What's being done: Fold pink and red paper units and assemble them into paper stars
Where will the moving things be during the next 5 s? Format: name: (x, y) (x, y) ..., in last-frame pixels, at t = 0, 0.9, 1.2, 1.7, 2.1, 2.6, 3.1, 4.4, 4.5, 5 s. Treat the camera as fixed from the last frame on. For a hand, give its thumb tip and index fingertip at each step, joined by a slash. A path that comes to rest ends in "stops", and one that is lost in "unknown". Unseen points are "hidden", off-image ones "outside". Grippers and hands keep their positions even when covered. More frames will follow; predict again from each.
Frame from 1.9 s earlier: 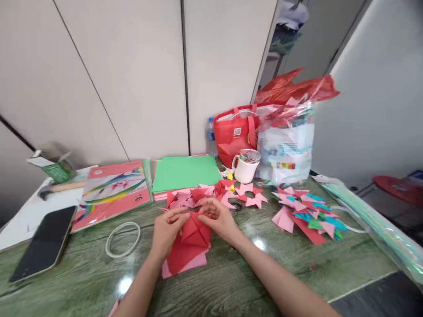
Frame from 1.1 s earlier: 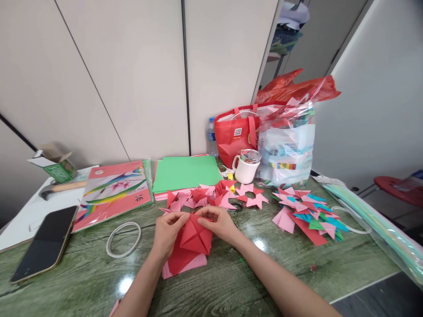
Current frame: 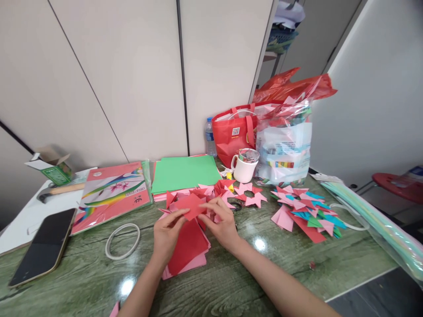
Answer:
red folded paper unit: (192, 207) (192, 204) (192, 204) (192, 204) (191, 205) (191, 207) (192, 209) (191, 210) (191, 211) (191, 217)
left hand: (186, 217)/(189, 211) (191, 221)/(193, 212) (192, 222)/(192, 213) (195, 220)/(193, 219) (193, 217)/(189, 213) (192, 215)/(173, 198) (196, 218)/(190, 210) (194, 217)/(192, 214) (193, 217)/(191, 214) (184, 222)/(188, 215)
right hand: (200, 215)/(199, 207) (199, 218)/(197, 214) (198, 219)/(195, 214) (197, 217)/(200, 220) (195, 218)/(201, 217) (194, 220)/(199, 206) (195, 219)/(199, 206) (196, 216)/(197, 208) (197, 216)/(196, 209) (208, 205)/(198, 206)

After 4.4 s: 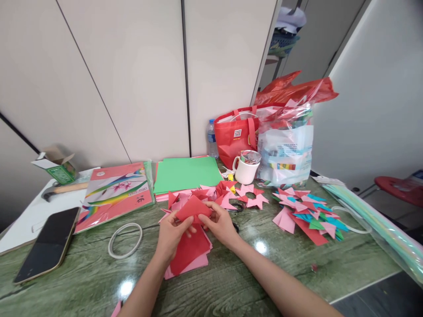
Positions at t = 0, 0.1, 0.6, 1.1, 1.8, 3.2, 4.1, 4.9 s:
red folded paper unit: (193, 210) (193, 211) (194, 217) (194, 215) (195, 217) (194, 216) (195, 216) (193, 219)
left hand: (197, 217)/(194, 214) (195, 217)/(193, 214) (186, 222)/(191, 215) (176, 207)/(183, 199) (194, 217)/(194, 209) (199, 222)/(197, 223) (194, 218)/(194, 214) (199, 222)/(195, 223)
right hand: (198, 216)/(199, 208) (199, 216)/(198, 210) (210, 205)/(200, 207) (201, 216)/(204, 204) (204, 215)/(200, 215) (199, 217)/(196, 212) (197, 218)/(196, 214) (197, 218)/(196, 218)

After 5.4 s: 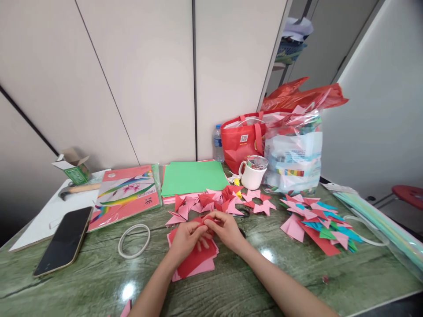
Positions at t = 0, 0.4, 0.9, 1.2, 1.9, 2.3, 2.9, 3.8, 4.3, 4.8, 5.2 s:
red folded paper unit: (201, 223) (203, 220) (203, 223) (197, 218) (187, 216) (185, 216) (201, 224) (174, 214) (172, 215) (172, 212) (174, 218)
partly assembled pink and red paper star: (210, 202) (210, 202) (210, 202) (211, 208) (208, 211) (207, 210) (207, 211) (197, 214) stops
pink and red paper star ring: (230, 198) (230, 198) (230, 198) (230, 198) (230, 198) (230, 198) (230, 198) (224, 200) (222, 201) (203, 196) (204, 195)
left hand: (211, 227)/(211, 238) (208, 223)/(209, 235) (204, 228)/(207, 214) (198, 219)/(203, 220) (189, 211)/(190, 212) (185, 210)/(187, 215) (203, 219)/(207, 221) (172, 208)/(173, 210) (169, 208)/(169, 210) (175, 209)/(172, 206) (174, 213)/(170, 207)
right hand: (205, 222)/(204, 224) (205, 220)/(204, 215) (203, 224)/(205, 217) (224, 207)/(220, 201) (224, 205)/(218, 203) (214, 216)/(216, 211) (210, 217)/(211, 218) (230, 196)/(228, 190) (230, 215)/(225, 187) (206, 198)/(204, 180) (210, 247)/(206, 244)

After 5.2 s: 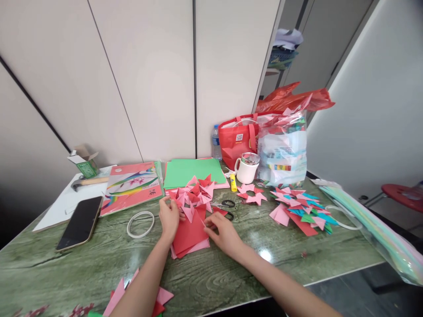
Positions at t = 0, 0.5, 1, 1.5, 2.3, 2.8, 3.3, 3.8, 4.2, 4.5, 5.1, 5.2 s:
black-handled scissors: (223, 209) (223, 209) (223, 209) (221, 198) (226, 208) stops
left hand: (175, 201)/(171, 196) (179, 201)/(175, 196) (180, 198)/(175, 194) (181, 198)/(178, 196) (183, 197)/(181, 194) (183, 197)/(182, 195) (185, 196)/(183, 199) (185, 199)/(180, 193) (183, 200)/(180, 195) (183, 201)/(182, 197) (187, 204)/(185, 198) (187, 204)/(185, 198)
right hand: (206, 229)/(203, 226) (206, 227)/(202, 222) (208, 204)/(197, 200) (225, 218)/(221, 212) (216, 201)/(215, 198) (220, 188)/(216, 189) (214, 186)/(212, 187) (190, 249)/(185, 243) (190, 253)/(186, 230) (191, 230)/(189, 231) (198, 252)/(190, 233) (196, 247)/(191, 235)

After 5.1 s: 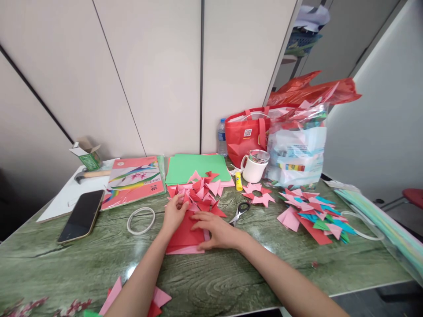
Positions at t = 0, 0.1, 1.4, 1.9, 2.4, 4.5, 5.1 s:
red folded paper unit: (182, 203) (182, 203) (188, 218) (188, 218) hidden hidden hidden
pink paper sheet: hidden hidden (186, 237) (188, 232) (185, 222) (199, 203) (199, 207)
left hand: (189, 202)/(187, 196) (188, 202)/(187, 195) (194, 230)/(203, 217) (194, 222)/(197, 214) unknown
right hand: (198, 253)/(191, 232) (197, 248)/(192, 234) (198, 254)/(197, 252) (205, 229)/(194, 222) (207, 237)/(194, 234) (209, 206)/(210, 192) (207, 209)/(205, 202)

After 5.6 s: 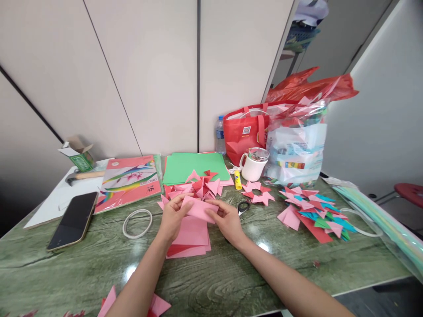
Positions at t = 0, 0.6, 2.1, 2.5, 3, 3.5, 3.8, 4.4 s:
left hand: (195, 203)/(194, 195) (195, 203)/(194, 196) (196, 204)/(194, 200) (201, 208)/(195, 192) (206, 212)/(201, 208) (199, 207)/(199, 204) (200, 207)/(199, 203) (201, 215)/(206, 201)

